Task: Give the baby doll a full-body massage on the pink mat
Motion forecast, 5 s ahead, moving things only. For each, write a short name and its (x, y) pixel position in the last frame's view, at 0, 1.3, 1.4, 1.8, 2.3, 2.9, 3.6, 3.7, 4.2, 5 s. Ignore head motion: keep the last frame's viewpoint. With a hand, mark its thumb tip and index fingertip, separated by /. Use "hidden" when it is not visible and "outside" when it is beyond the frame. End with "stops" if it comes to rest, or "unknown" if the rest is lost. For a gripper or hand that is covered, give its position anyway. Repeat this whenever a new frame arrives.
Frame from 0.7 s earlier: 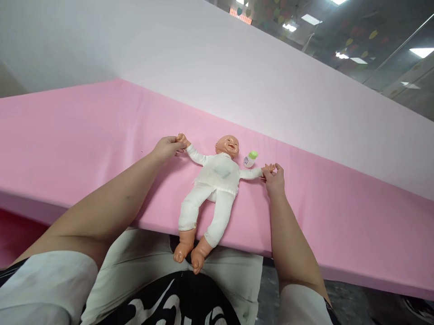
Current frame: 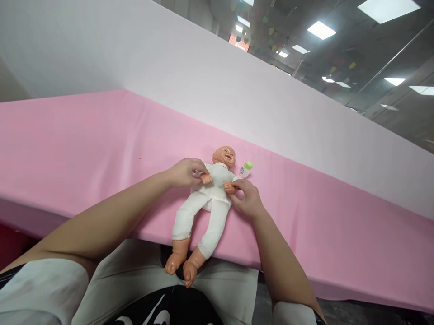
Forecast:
left hand: (204, 182)/(210, 178) (205, 185)/(212, 180) (204, 187)/(212, 182) (198, 162)/(197, 160) (195, 158)/(191, 157) (203, 187)/(210, 183) (203, 172)/(203, 166) (199, 162)/(196, 160) (193, 169)/(196, 157) (209, 193)/(215, 178)
right hand: (231, 194)/(228, 186) (230, 195)/(224, 189) (230, 195)/(222, 188) (252, 180)/(262, 171) (252, 181)/(262, 176) (227, 198)/(222, 192) (255, 179)/(258, 177) (256, 182)/(258, 180) (260, 178)/(266, 179) (237, 180)/(237, 171)

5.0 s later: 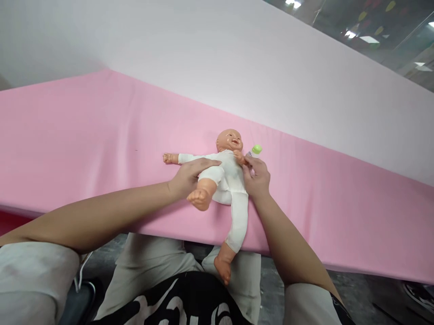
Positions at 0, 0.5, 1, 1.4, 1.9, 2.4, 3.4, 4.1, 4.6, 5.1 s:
left hand: (215, 184)/(220, 167) (215, 177)/(221, 172) (221, 203)/(231, 198) (212, 175)/(217, 172) (218, 190)/(221, 185) (218, 201)/(222, 195) (216, 209)/(223, 206) (210, 174)/(213, 173) (220, 199)/(220, 197) (216, 184)/(218, 182)
right hand: (245, 167)/(244, 157) (243, 168)/(246, 159) (266, 164)/(272, 162) (247, 164)/(247, 159) (257, 161)/(258, 156) (269, 160)/(272, 160) (269, 162)/(280, 158) (237, 169)/(229, 161) (267, 160)/(273, 154) (264, 160)/(273, 156)

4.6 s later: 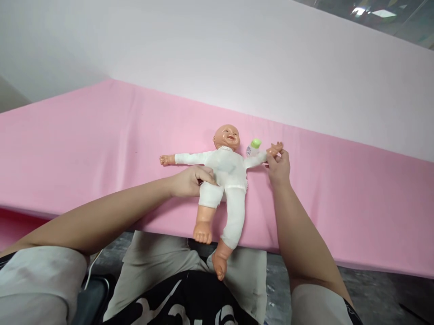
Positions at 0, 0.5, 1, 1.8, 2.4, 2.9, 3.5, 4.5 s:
left hand: (216, 195)/(217, 194) (213, 182)/(216, 179) (208, 173)/(209, 174) (215, 193)/(221, 189) (209, 175)/(208, 176) (214, 212)/(222, 210) (209, 172)/(207, 174) unknown
right hand: (267, 154)/(274, 148) (264, 154)/(274, 149) (237, 163)/(232, 157) (266, 153)/(275, 149) (242, 161)/(242, 153) (266, 160)/(278, 155) (237, 165)/(227, 159) (244, 171)/(235, 165)

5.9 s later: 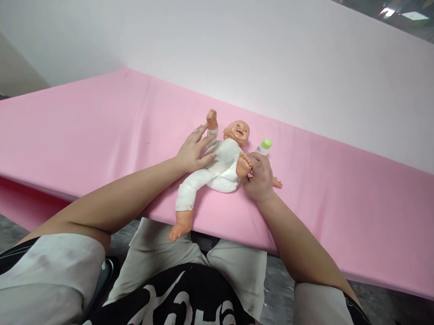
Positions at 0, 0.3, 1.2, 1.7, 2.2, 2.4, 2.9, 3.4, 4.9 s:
left hand: (216, 157)/(216, 136) (220, 168)/(226, 156) (208, 143)/(210, 128) (221, 169)/(229, 158) unknown
right hand: (243, 169)/(241, 155) (229, 181)/(232, 160) (212, 223)/(210, 213) (237, 175)/(235, 163) (207, 232)/(211, 225) (214, 225)/(212, 217) (233, 181)/(228, 165) (210, 226)/(201, 216) (207, 227)/(201, 216)

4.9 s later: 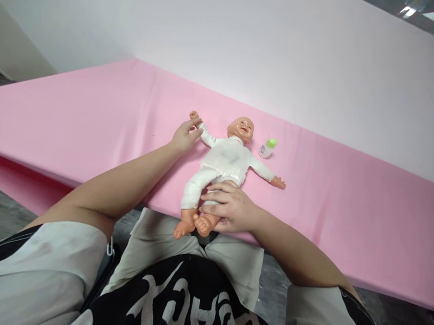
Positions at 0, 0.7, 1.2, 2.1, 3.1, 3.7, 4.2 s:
left hand: (205, 129)/(204, 121) (221, 156)/(226, 139) (202, 126)/(200, 120) (219, 154)/(223, 137) (222, 167)/(233, 150) (199, 136)/(197, 126) (204, 144)/(200, 132)
right hand: (206, 223)/(202, 212) (235, 181)/(236, 161) (207, 228)/(205, 216) (234, 187)/(230, 172) (232, 178)/(234, 161) (205, 235)/(204, 221) (237, 168)/(243, 176)

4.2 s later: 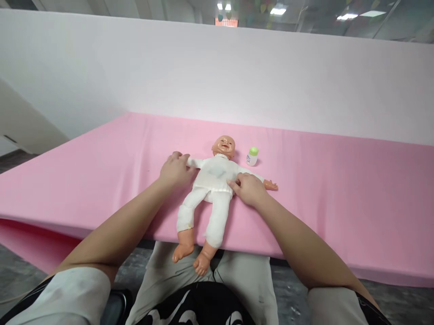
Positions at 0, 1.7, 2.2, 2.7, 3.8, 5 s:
baby doll in white outfit: (214, 182) (208, 183) (212, 180) (216, 175) (225, 168) (223, 172)
right hand: (229, 181)/(237, 186) (228, 181)/(236, 162) (229, 179)/(235, 161) (233, 173)/(234, 163) (228, 184)/(234, 163) (229, 185)/(233, 166)

